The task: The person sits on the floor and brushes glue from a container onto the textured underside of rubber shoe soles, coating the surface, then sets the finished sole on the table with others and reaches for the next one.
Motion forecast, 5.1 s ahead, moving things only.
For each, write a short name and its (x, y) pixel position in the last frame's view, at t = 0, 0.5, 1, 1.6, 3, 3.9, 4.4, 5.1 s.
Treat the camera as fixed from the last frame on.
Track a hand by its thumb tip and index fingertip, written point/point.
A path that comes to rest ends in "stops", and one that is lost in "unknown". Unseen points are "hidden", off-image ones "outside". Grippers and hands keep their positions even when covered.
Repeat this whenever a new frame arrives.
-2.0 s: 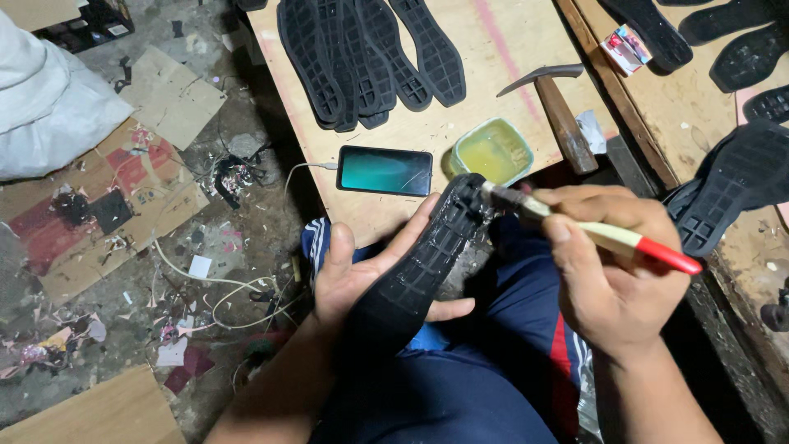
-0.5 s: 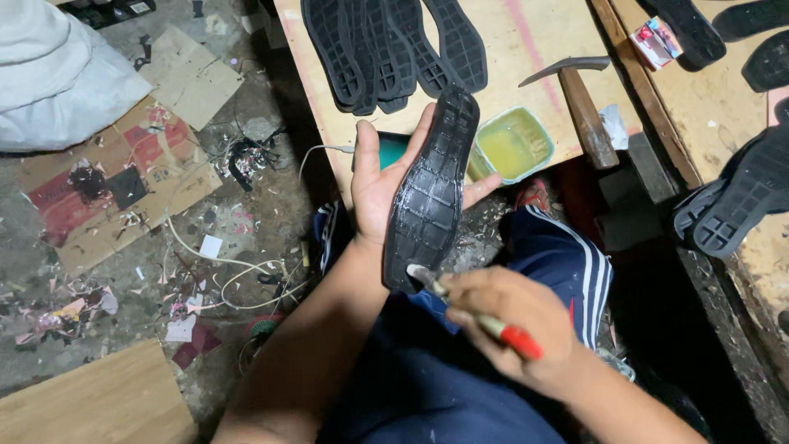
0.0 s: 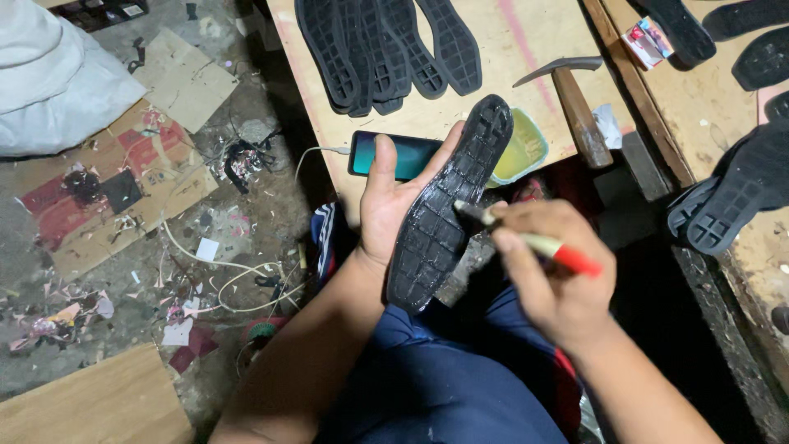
glue brush with cream handle and red tip: (528, 239) (464, 312) (526, 241) (654, 182) (542, 239) (508, 354) (481, 365) (501, 301)
black rubber shoe sole: (446, 206) (451, 219) (444, 252) (429, 276) (424, 236) (449, 158) (468, 168) (482, 206)
left hand: (373, 136)/(472, 122) (380, 151)/(480, 141) (375, 180)/(478, 187) (335, 212)/(467, 215) (343, 177)/(451, 158) (356, 123)/(467, 99) (385, 123)/(485, 99) (412, 156)/(506, 144)
right hand: (489, 246)/(501, 237) (449, 309)/(454, 292) (505, 240)/(514, 225) (624, 178)/(633, 174) (519, 246)/(525, 225) (480, 338)/(482, 323) (463, 343)/(460, 332) (473, 301)/(474, 276)

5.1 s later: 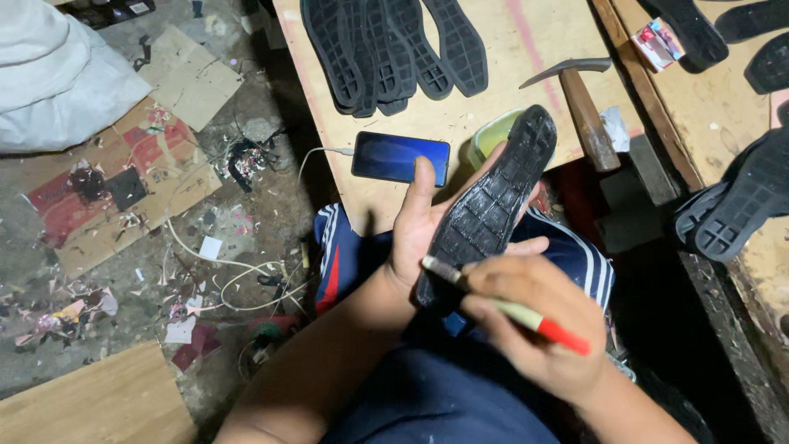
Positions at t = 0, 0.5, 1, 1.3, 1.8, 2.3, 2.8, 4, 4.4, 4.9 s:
glue brush with cream handle and red tip: (505, 307) (639, 236) (571, 271) (560, 273) (544, 255) (523, 270) (517, 271) (539, 264) (638, 288) (676, 321)
black rubber shoe sole: (487, 210) (450, 231) (460, 210) (505, 161) (598, 8) outside (618, 2) (612, 17) stops
black rubber shoe sole: (748, 197) (748, 197) (748, 197) (748, 197) (748, 197) (748, 197) (748, 197) (748, 197) (748, 197) (638, 224)
left hand: (416, 159)/(512, 147) (370, 180)/(477, 178) (397, 141)/(476, 160) (460, 91)/(518, 123) outside outside outside/(608, 5) (393, 125)/(407, 111) (351, 241)/(361, 226) (398, 258)/(416, 248)
right hand: (477, 306)/(478, 281) (628, 215)/(630, 189) (584, 237)/(552, 222) (590, 236)/(553, 228) (554, 232)/(527, 226) (542, 237)/(509, 237) (533, 239)/(507, 234) (566, 231)/(539, 226) (687, 259)/(670, 265) (668, 296)/(680, 280)

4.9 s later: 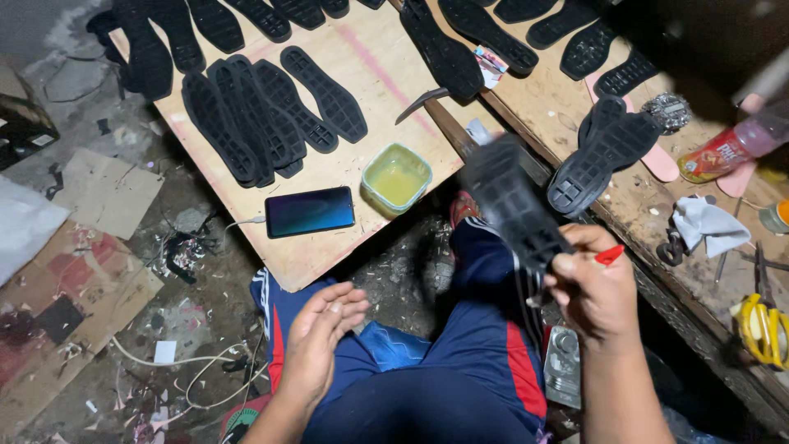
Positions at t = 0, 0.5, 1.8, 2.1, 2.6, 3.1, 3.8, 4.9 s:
glue brush with cream handle and red tip: (574, 277) (493, 200) (461, 191) (483, 201) (446, 257) (452, 246) (456, 252) (427, 167)
black rubber shoe sole: (518, 207) (340, 349) (318, 256) (343, 284) (355, 302) (363, 306) (346, 314) (321, 310)
left hand: (334, 301)/(351, 286) (327, 321)/(384, 281) (297, 251)/(328, 183) (334, 295)/(353, 208) (354, 332)/(372, 229) (353, 346)/(377, 241) (323, 336)/(362, 240) (300, 312)/(339, 251)
right hand: (561, 259)/(566, 242) (491, 177)/(463, 183) (477, 163)/(462, 175) (475, 206)/(468, 193) (421, 257)/(424, 242) (430, 237)/(435, 223) (432, 257)/(432, 245) (420, 175)/(422, 163)

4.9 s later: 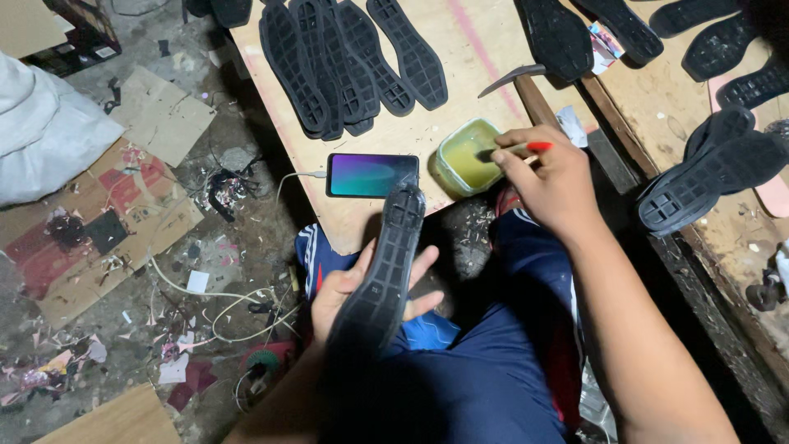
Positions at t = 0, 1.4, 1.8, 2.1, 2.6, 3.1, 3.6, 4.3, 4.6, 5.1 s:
glue brush with cream handle and red tip: (510, 152) (534, 264) (519, 288) (526, 296) (583, 232) (523, 302) (514, 340) (491, 316) (541, 226) (492, 151)
black rubber shoe sole: (380, 284) (400, 286) (404, 272) (410, 258) (413, 275) (408, 242) (409, 228) (409, 202) (387, 204) (377, 217)
left hand: (357, 281)/(399, 224) (353, 309)/(425, 223) (364, 292)/(430, 213) (368, 280)/(436, 200) (374, 283)/(445, 203) (362, 254)/(437, 173) (369, 235)/(430, 164) (366, 223)/(418, 149) (347, 219)/(393, 144) (332, 238)/(386, 163)
right hand: (501, 158)/(505, 146) (513, 277)/(518, 263) (500, 296)/(503, 280) (499, 307)/(502, 291) (550, 243)/(556, 234) (509, 313)/(514, 302) (496, 336)/(498, 322) (475, 327)/(478, 310) (521, 234)/(526, 212) (485, 157)/(491, 143)

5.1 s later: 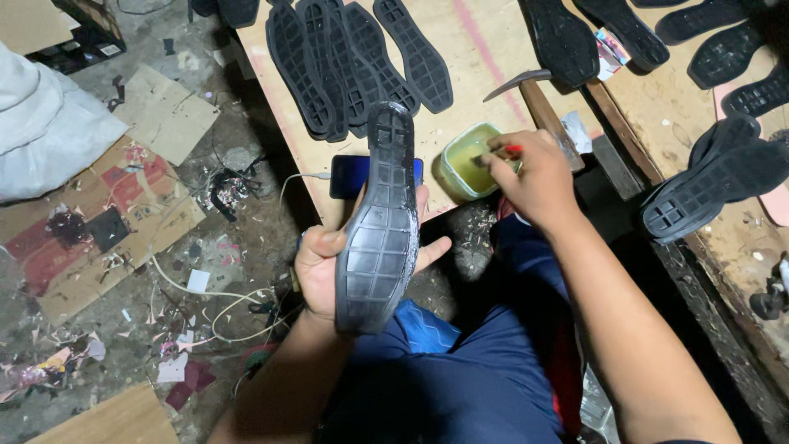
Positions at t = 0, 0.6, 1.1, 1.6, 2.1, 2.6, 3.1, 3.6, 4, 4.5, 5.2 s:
glue brush with cream handle and red tip: (497, 155) (551, 271) (530, 288) (509, 340) (516, 367) (500, 157) (527, 168) (532, 243) (505, 283) (506, 297) (505, 312)
black rubber shoe sole: (382, 220) (411, 197) (430, 192) (425, 173) (431, 172) (389, 211) (384, 211) (430, 197) (431, 191) (439, 193) (450, 196)
left hand: (336, 240)/(392, 166) (372, 224)/(423, 142) (385, 228)/(437, 140) (388, 208)/(424, 118) (396, 205)/(425, 113) (340, 204)/(393, 147) (345, 201)/(384, 149) (398, 190)/(424, 140) (401, 188)/(419, 133) (414, 191)/(438, 140) (425, 181)/(451, 138)
right hand: (489, 161)/(496, 147) (524, 276)/(531, 259) (500, 293)/(506, 280) (483, 341)/(483, 318) (487, 346)/(487, 331) (490, 164)/(496, 151) (513, 167)/(518, 160) (518, 245)/(518, 228) (474, 286)/(483, 272) (477, 289)/(482, 275) (476, 320)/(473, 301)

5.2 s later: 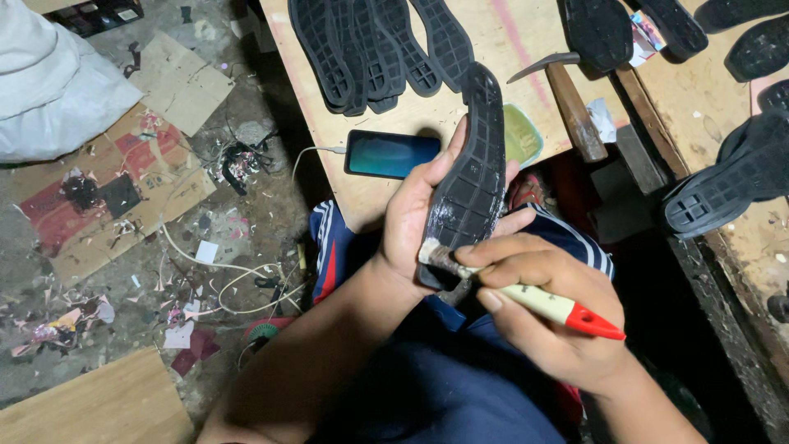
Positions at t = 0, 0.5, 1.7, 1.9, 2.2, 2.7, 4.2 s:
glue brush with cream handle and red tip: (520, 294) (514, 316) (479, 332) (493, 319) (516, 312) (535, 261) (542, 145)
black rubber shoe sole: (469, 176) (469, 172) (462, 209) (464, 214) (457, 229) (447, 245) (397, 249)
left hand: (444, 158)/(473, 116) (437, 142)/(475, 107) (379, 158)/(474, 132) (382, 162)/(478, 142) (384, 175)/(486, 166) (379, 189)/(488, 191) (337, 206)/(413, 180)
right hand: (489, 300)/(488, 280) (497, 323)/(496, 310) (452, 327)/(446, 301) (465, 306)/(461, 283) (488, 287)/(486, 267) (503, 263)/(497, 244) (535, 144)/(536, 142)

